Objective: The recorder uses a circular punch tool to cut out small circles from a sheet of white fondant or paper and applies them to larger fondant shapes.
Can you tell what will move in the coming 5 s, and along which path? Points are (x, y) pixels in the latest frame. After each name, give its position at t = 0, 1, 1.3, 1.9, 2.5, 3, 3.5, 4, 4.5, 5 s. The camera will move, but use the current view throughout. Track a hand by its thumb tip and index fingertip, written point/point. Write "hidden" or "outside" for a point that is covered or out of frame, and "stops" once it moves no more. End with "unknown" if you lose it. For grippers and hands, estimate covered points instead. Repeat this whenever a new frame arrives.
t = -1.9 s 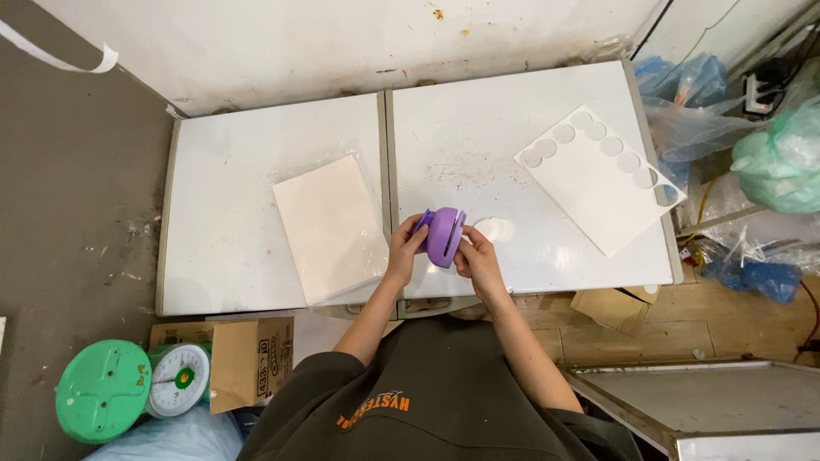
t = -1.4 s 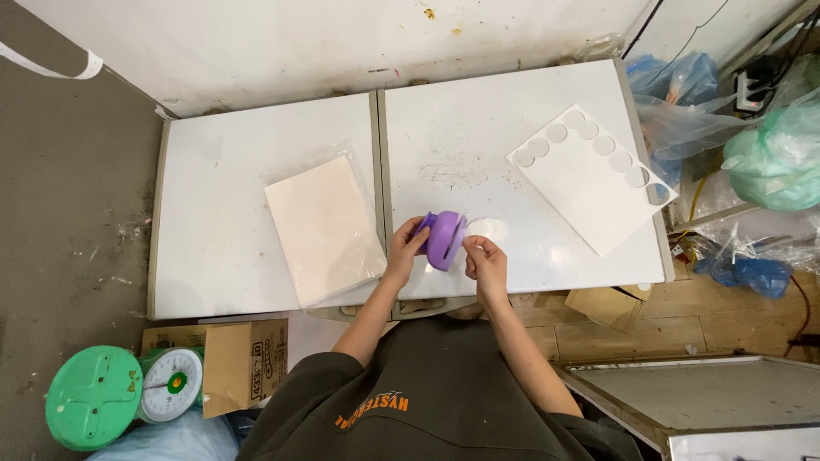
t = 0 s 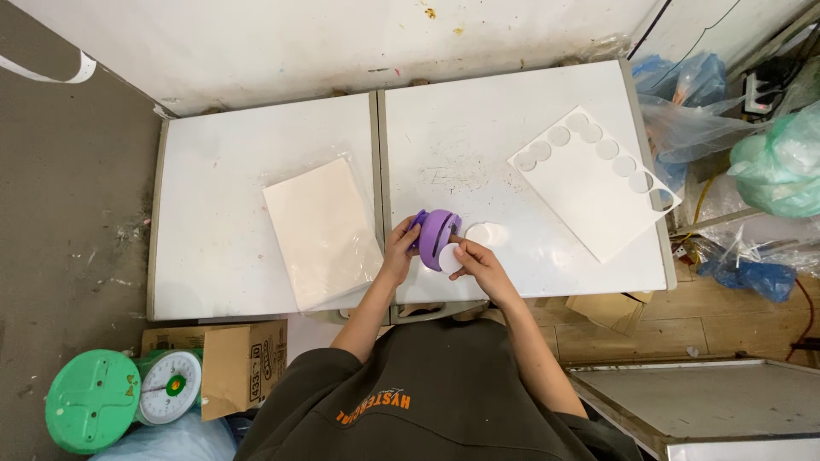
purple circle punch: (437, 238) (413, 220) stops
white paper circle petal: (451, 257) (519, 239) (501, 243) (486, 230) (489, 238) (486, 240) (484, 240) (487, 234) stops
left hand: (417, 224)/(426, 218) (416, 218)/(406, 206) (453, 229)/(441, 201) (482, 235)/(482, 216) (488, 256)/(483, 252) (484, 248)/(490, 234) (482, 251)/(481, 231) (482, 248)/(478, 230) (482, 247)/(477, 229) (477, 237)/(468, 234)
right hand: (458, 246)/(448, 258) (515, 238)/(522, 225) (503, 244)/(507, 239) (493, 245)/(498, 227) (498, 249)/(476, 251) (495, 247)/(496, 241) (492, 248)/(488, 227) (496, 249)/(502, 231) (499, 243)/(499, 230) (494, 242)/(497, 242)

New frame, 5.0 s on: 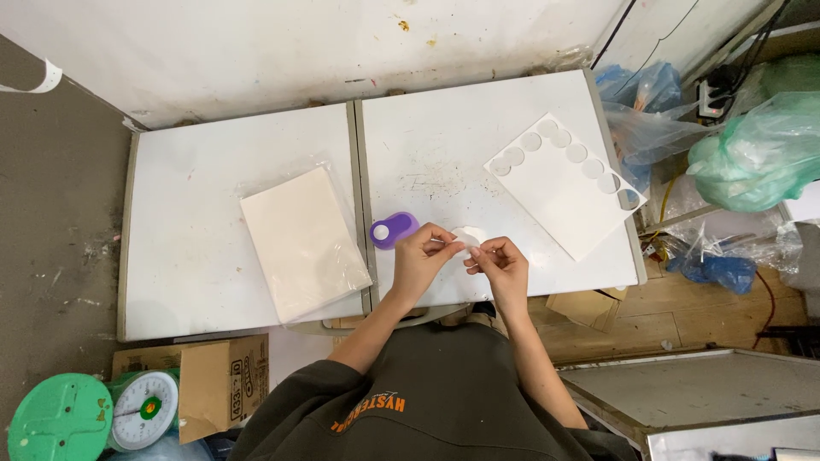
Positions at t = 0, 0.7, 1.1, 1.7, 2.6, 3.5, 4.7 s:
white paper circle petal: (468, 241) (477, 244) (511, 246) (493, 246) (485, 262) outside outside
left hand: (460, 245)/(451, 243) (459, 242)/(463, 230) (462, 250)/(452, 238) (463, 253)/(450, 245) (481, 274)/(474, 261) outside outside
right hand: (477, 250)/(479, 249) (493, 247)/(491, 242) (521, 248)/(521, 246) (503, 248)/(501, 245) (489, 266)/(488, 259) outside/(740, 446) outside

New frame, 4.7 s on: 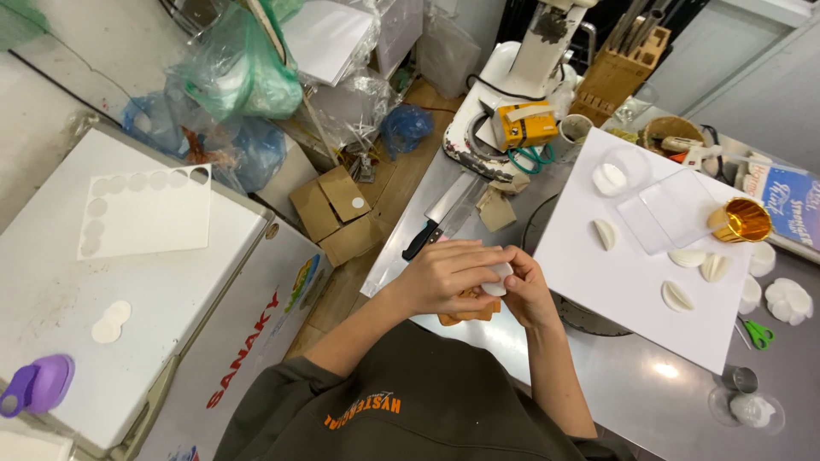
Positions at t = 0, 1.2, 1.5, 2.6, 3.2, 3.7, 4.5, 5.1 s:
white paper circle petal: (497, 278) (504, 265) (490, 253) (488, 257) (550, 264) (570, 243) hidden hidden
stack of white paper circles: (111, 321) (111, 321) (111, 321) (111, 321) (111, 321) (111, 321) (111, 321) (194, 332)
left hand: (496, 294)/(494, 274) (489, 265)/(489, 259) (481, 248)/(472, 239) (485, 245)/(489, 239) (551, 254)/(550, 246) (576, 235)/(573, 224) (286, 329)/(284, 327) (185, 356)/(132, 350)
right hand: (510, 276)/(499, 263) (520, 264)/(500, 266) (497, 257)/(493, 255) (491, 261)/(491, 256) (553, 272)/(555, 276) (585, 290)/(582, 284) (421, 301)/(420, 299) (229, 372)/(226, 364)

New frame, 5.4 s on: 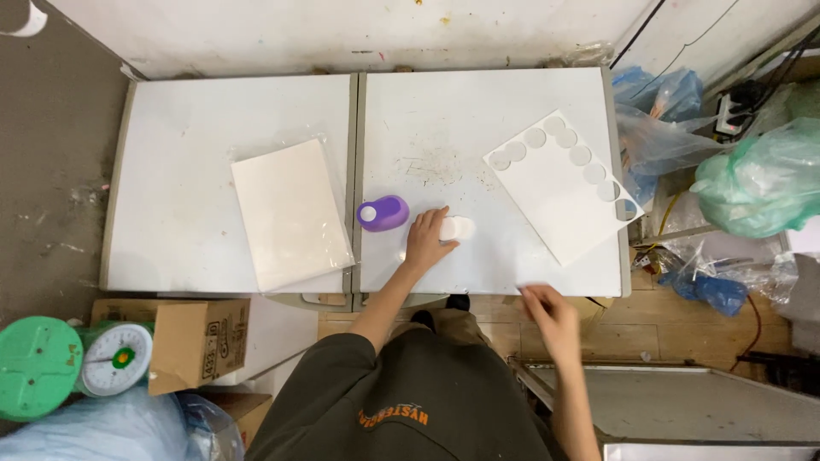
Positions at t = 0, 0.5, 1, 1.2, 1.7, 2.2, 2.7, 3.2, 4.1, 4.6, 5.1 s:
stack of white paper circles: (456, 228) (459, 219) (452, 225) (471, 226) (495, 220) (492, 216) (497, 217) (474, 202) (460, 216) stops
white paper circle: hidden hidden hidden hidden hidden hidden hidden (502, 211) (532, 241) (492, 271) (502, 243)
white paper circle petal: hidden hidden hidden hidden hidden hidden hidden hidden hidden (487, 284) (402, 293)
left hand: (455, 243)/(443, 206) (461, 230)/(451, 205) (462, 229)/(453, 200) (476, 231)/(471, 200) (507, 240)/(490, 220) (503, 234)/(493, 215) (499, 223)/(496, 205) (479, 207)/(481, 189) (534, 244)/(536, 232) (484, 289)/(478, 273) (407, 288)/(401, 282)
right hand: (524, 295)/(517, 290) (468, 222)/(465, 221) (461, 226)/(467, 225) (475, 233)/(470, 225) (497, 239)/(502, 226) (500, 226)/(489, 210) (510, 218)/(494, 202) (512, 214)/(501, 208) (555, 243)/(527, 231) (509, 274)/(486, 262) (482, 253)/(498, 250)

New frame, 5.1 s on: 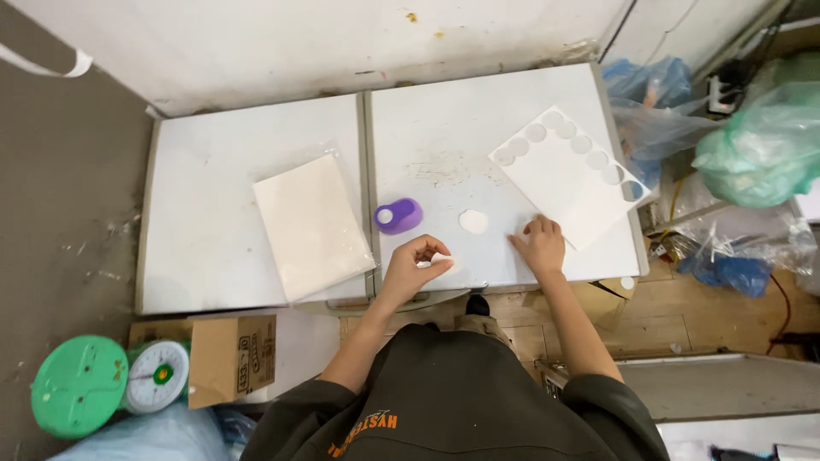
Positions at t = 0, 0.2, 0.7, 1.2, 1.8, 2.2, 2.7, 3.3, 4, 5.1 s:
stack of white paper circles: (474, 222) (474, 222) (474, 222) (474, 222) (474, 222) (474, 222) (474, 222) (474, 222) (474, 222) (502, 221)
white paper circle: (528, 229) (559, 231) stops
white paper circle petal: (446, 265) (456, 294) (564, 338) outside outside outside outside outside outside hidden
left hand: (450, 260)/(444, 255) (452, 287)/(441, 267) (568, 370)/(573, 337) outside outside outside outside outside outside (501, 228)/(485, 214)
right hand: (511, 237)/(527, 232) (483, 258)/(474, 269) (573, 330)/(548, 321) outside/(716, 443) outside outside outside outside outside (575, 336)/(575, 330)

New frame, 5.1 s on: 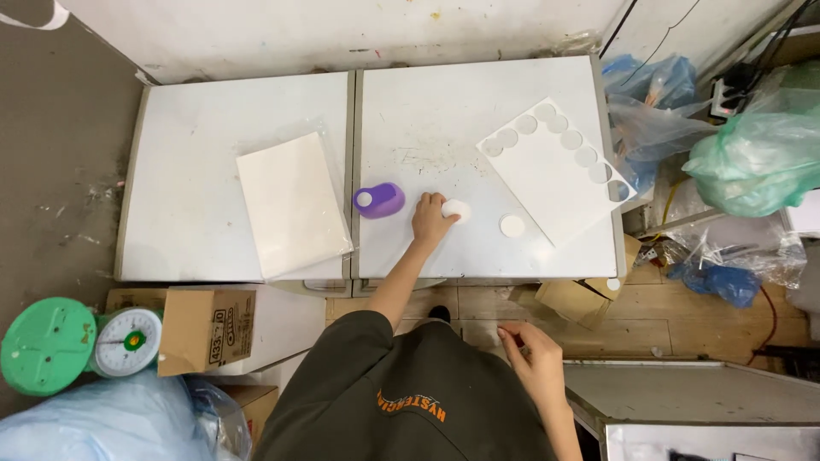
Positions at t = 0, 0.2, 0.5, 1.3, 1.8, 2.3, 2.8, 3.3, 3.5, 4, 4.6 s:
white paper circle petal: hidden hidden (451, 221) (511, 289) (514, 292) (508, 282) (519, 277) (579, 314) (619, 355) outside outside
left hand: (458, 219)/(443, 203) (457, 217)/(445, 205) (451, 223)/(441, 220) (475, 233)/(470, 224) (465, 216)/(457, 204) (487, 247)/(484, 240) (520, 298)/(518, 272) (576, 337)/(580, 310) (619, 378)/(629, 355) outside outside
right hand: (503, 332)/(504, 326) (496, 317)/(497, 312) (495, 297)/(495, 293) (519, 282)/(515, 291) (524, 289)/(520, 297) (517, 279)/(515, 289) (528, 275)/(520, 280) (600, 319)/(572, 296) (640, 368)/(606, 331) outside outside

